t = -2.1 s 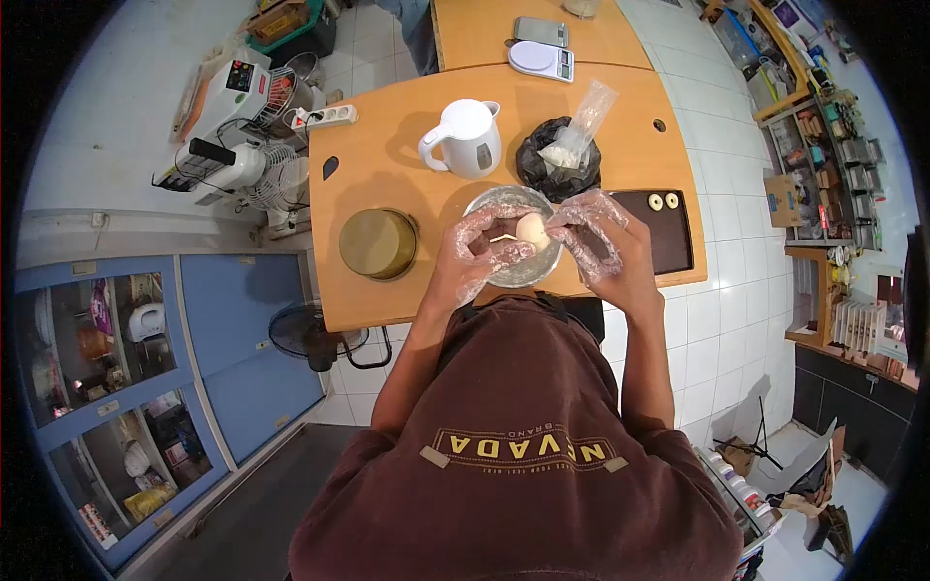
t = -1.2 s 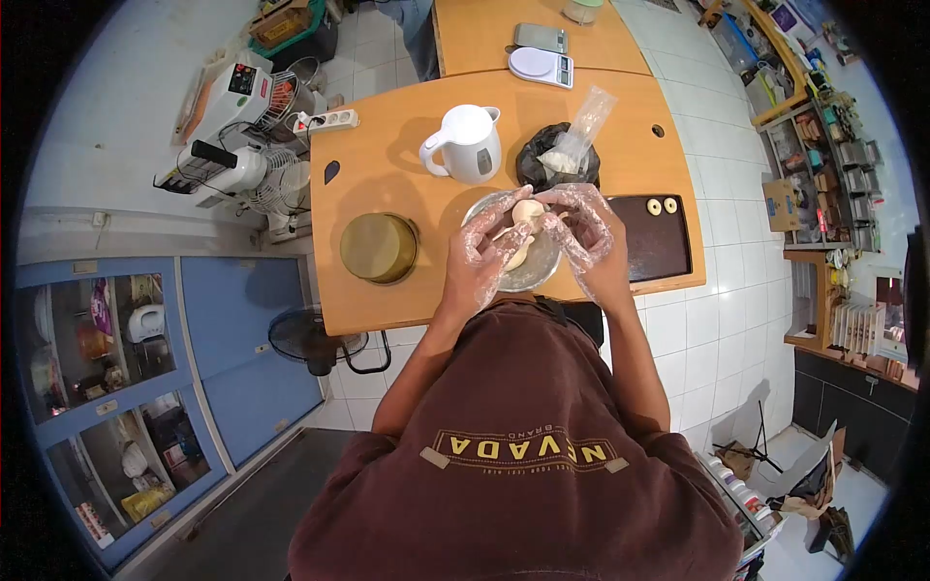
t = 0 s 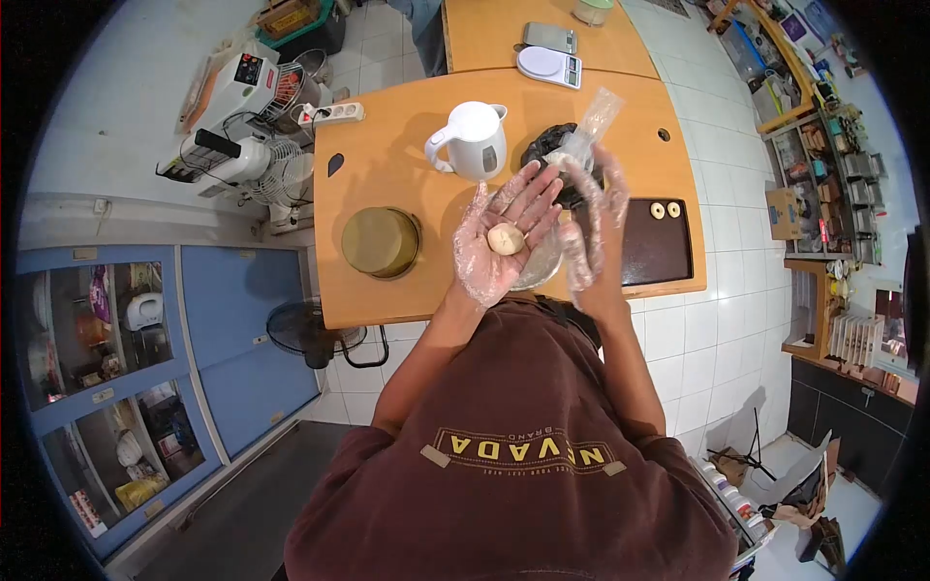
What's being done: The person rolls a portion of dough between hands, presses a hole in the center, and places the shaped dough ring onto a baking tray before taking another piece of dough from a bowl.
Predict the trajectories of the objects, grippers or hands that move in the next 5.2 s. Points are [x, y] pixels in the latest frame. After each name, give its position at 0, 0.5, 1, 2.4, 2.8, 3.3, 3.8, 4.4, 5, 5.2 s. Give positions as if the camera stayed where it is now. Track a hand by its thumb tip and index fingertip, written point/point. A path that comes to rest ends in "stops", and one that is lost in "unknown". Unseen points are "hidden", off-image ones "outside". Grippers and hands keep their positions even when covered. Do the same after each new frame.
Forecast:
small piece of dough: [506, 238] [512, 238] [539, 240] [549, 247] [541, 242] [557, 247] [569, 257] [582, 264] [566, 260] [561, 263]
left hand: [476, 181]/[533, 168] [468, 172]/[525, 144] [452, 197]/[525, 133] [459, 232]/[542, 137] [455, 192]/[525, 107] [449, 229]/[537, 112] [479, 241]/[560, 144] [504, 235]/[576, 157] unknown
right hand: [559, 223]/[569, 166] [496, 236]/[508, 160] [576, 231]/[557, 133] [634, 236]/[586, 125] [603, 252]/[569, 151] [629, 245]/[587, 146] [635, 228]/[598, 147] [646, 244]/[622, 155] [634, 242]/[603, 158] [615, 276]/[593, 175]

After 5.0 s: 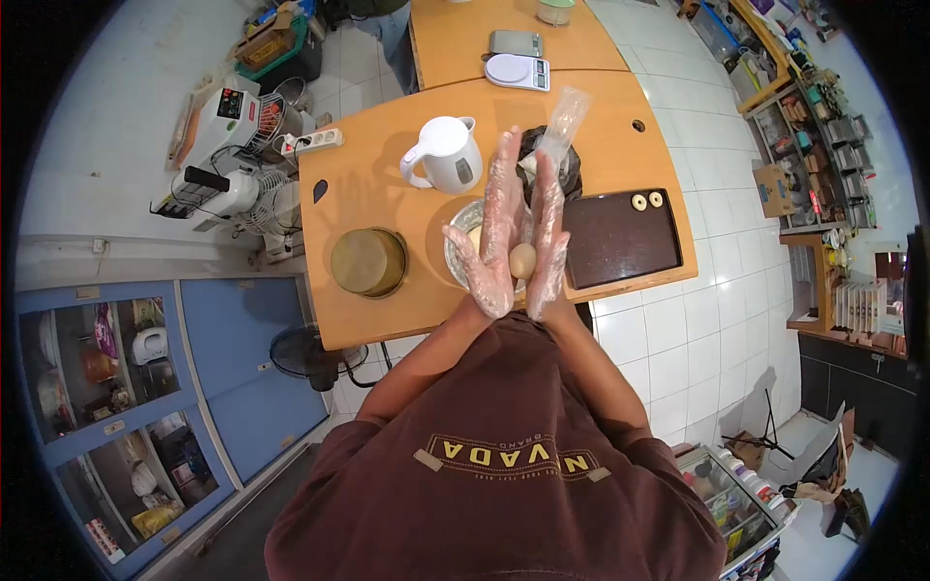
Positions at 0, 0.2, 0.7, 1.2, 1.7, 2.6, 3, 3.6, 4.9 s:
small piece of dough: [522, 261] [518, 264] [519, 257] [521, 256] [518, 255] [521, 249] [525, 249] [505, 250] [527, 258]
right hand: [583, 235]/[553, 156] [567, 271]/[544, 175] [552, 259]/[542, 166] [526, 259]/[540, 169] [530, 253]/[533, 168] [574, 237]/[550, 147] [571, 227]/[558, 137] [515, 260]/[525, 153] [539, 234]/[548, 153]

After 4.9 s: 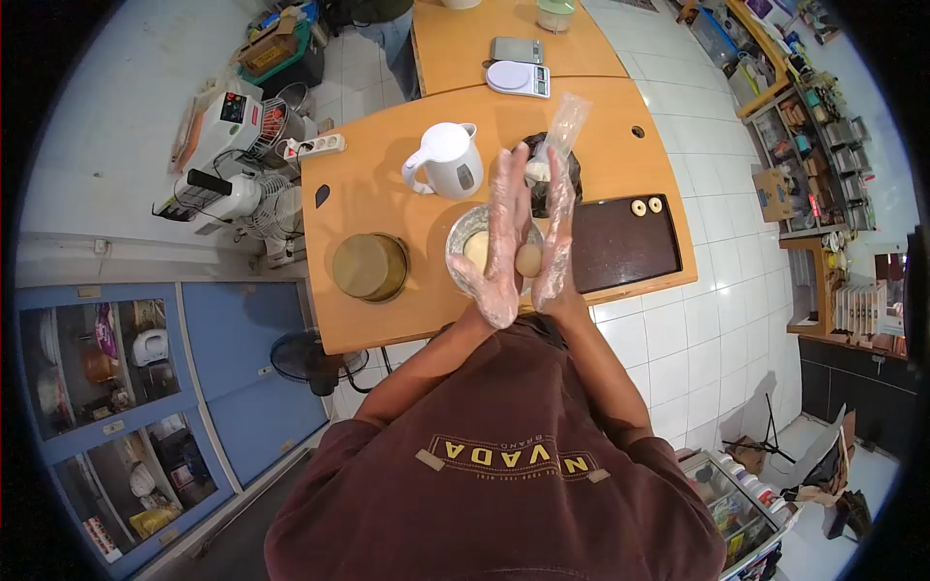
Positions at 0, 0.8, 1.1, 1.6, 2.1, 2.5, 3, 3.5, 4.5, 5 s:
small piece of dough: [527, 260] [527, 265] [508, 260] [500, 254] [493, 249] [497, 242] [488, 246] [489, 245] [494, 236] [491, 232]
left hand: [438, 272]/[506, 154] [468, 233]/[523, 182] [433, 218]/[492, 156] [437, 207]/[502, 171] [424, 197]/[501, 166] [425, 199]/[493, 165] [435, 191]/[509, 168] [424, 188]/[504, 157] [411, 188]/[501, 147] [411, 184]/[498, 142]
right hand: [539, 236]/[548, 158] [544, 257]/[536, 161] [517, 246]/[508, 173] [477, 270]/[493, 188] [529, 238]/[536, 196] [496, 263]/[505, 226] [495, 260]/[515, 206] [497, 238]/[526, 203] [493, 234]/[519, 195] [490, 228]/[523, 194]

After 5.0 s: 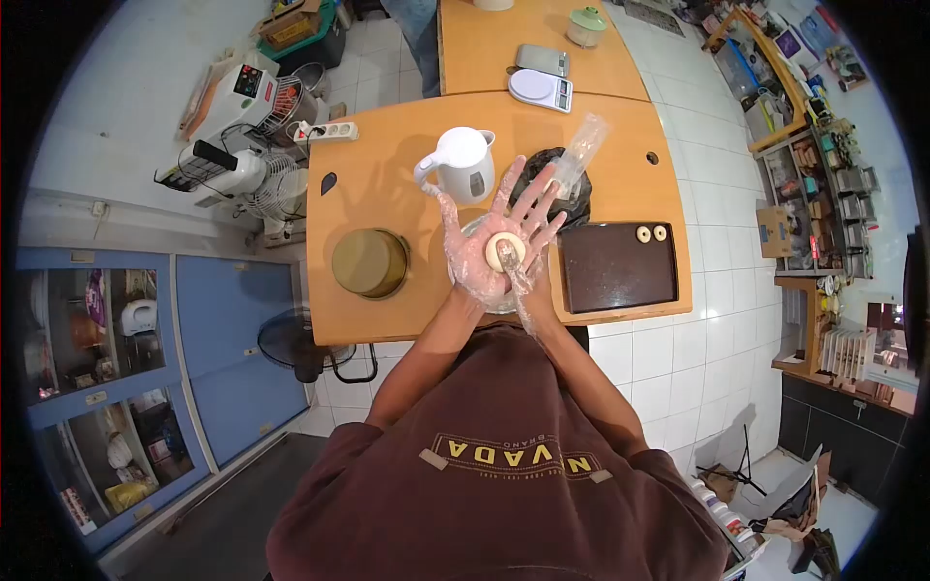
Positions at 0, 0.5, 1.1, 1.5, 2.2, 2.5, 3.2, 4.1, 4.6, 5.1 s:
left hand: [431, 194]/[524, 162] [434, 195]/[527, 160] [426, 206]/[511, 165] [424, 208]/[512, 168] [435, 211]/[522, 181] [425, 205]/[514, 174] [428, 201]/[518, 172] [424, 203]/[504, 170] [430, 198]/[515, 171] [433, 199]/[512, 172]
right hand: [504, 247]/[538, 214] [525, 241]/[534, 217] [492, 253]/[542, 216] [483, 263]/[542, 212] [501, 252]/[532, 221] [488, 260]/[537, 215] [502, 244]/[532, 213] [488, 253]/[547, 211] [490, 257]/[553, 203] [493, 249]/[548, 205]

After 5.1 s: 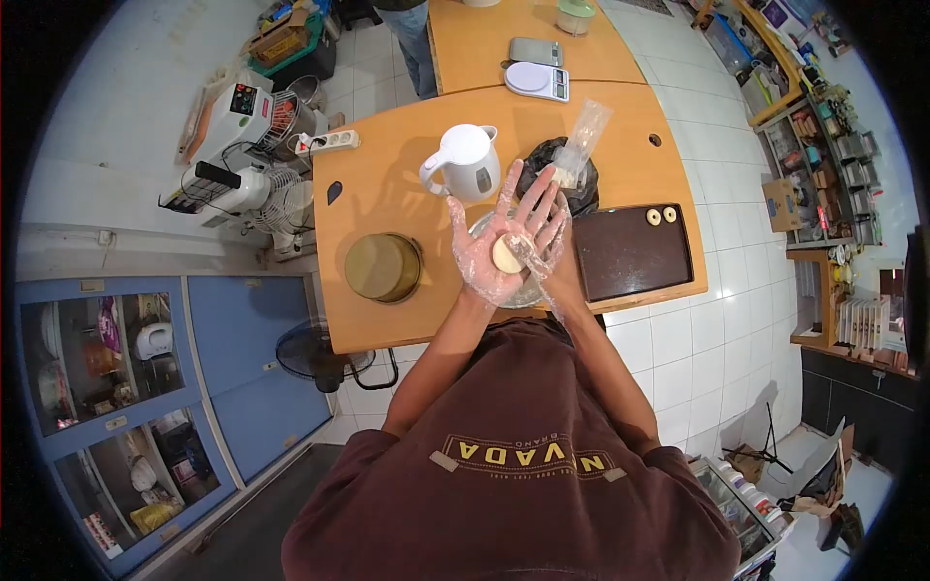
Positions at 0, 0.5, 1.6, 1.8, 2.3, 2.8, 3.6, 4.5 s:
right hand: [508, 243]/[557, 194] [506, 243]/[558, 198] [499, 251]/[552, 204] [500, 249]/[552, 204] [504, 241]/[541, 199] [491, 250]/[533, 203] [496, 239]/[540, 197] [513, 237]/[550, 202]

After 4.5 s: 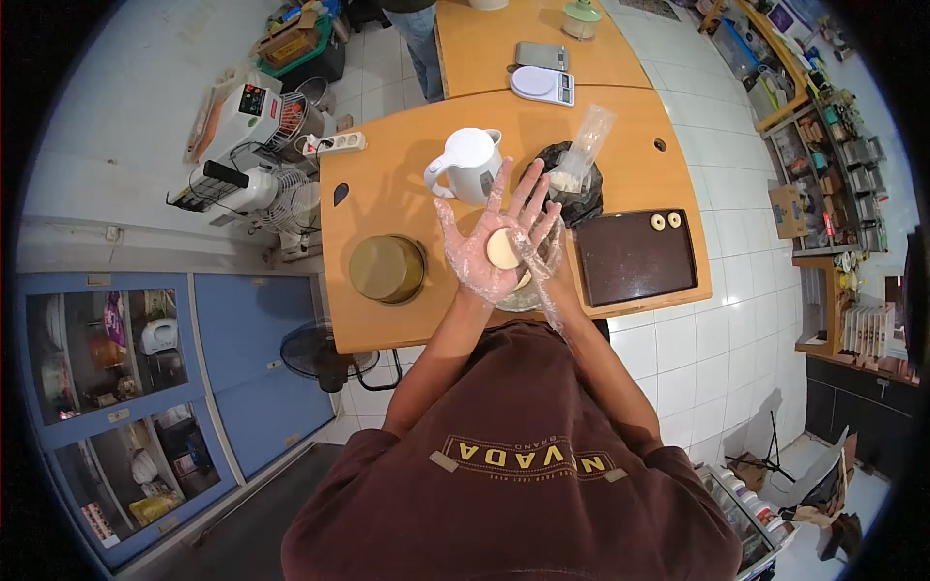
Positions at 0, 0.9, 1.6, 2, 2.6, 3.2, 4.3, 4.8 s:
left hand: [429, 200]/[511, 160] [442, 197]/[520, 161] [436, 200]/[512, 164] [457, 199]/[523, 183] [441, 200]/[512, 174] [455, 195]/[525, 174] [461, 204]/[524, 185] [497, 209]/[528, 208]
right hand: [513, 240]/[550, 205] [491, 254]/[542, 201] [510, 246]/[571, 197] [521, 262]/[525, 227] [504, 255]/[518, 226] [503, 244]/[560, 200] [499, 262]/[547, 202] [523, 251]/[528, 233]

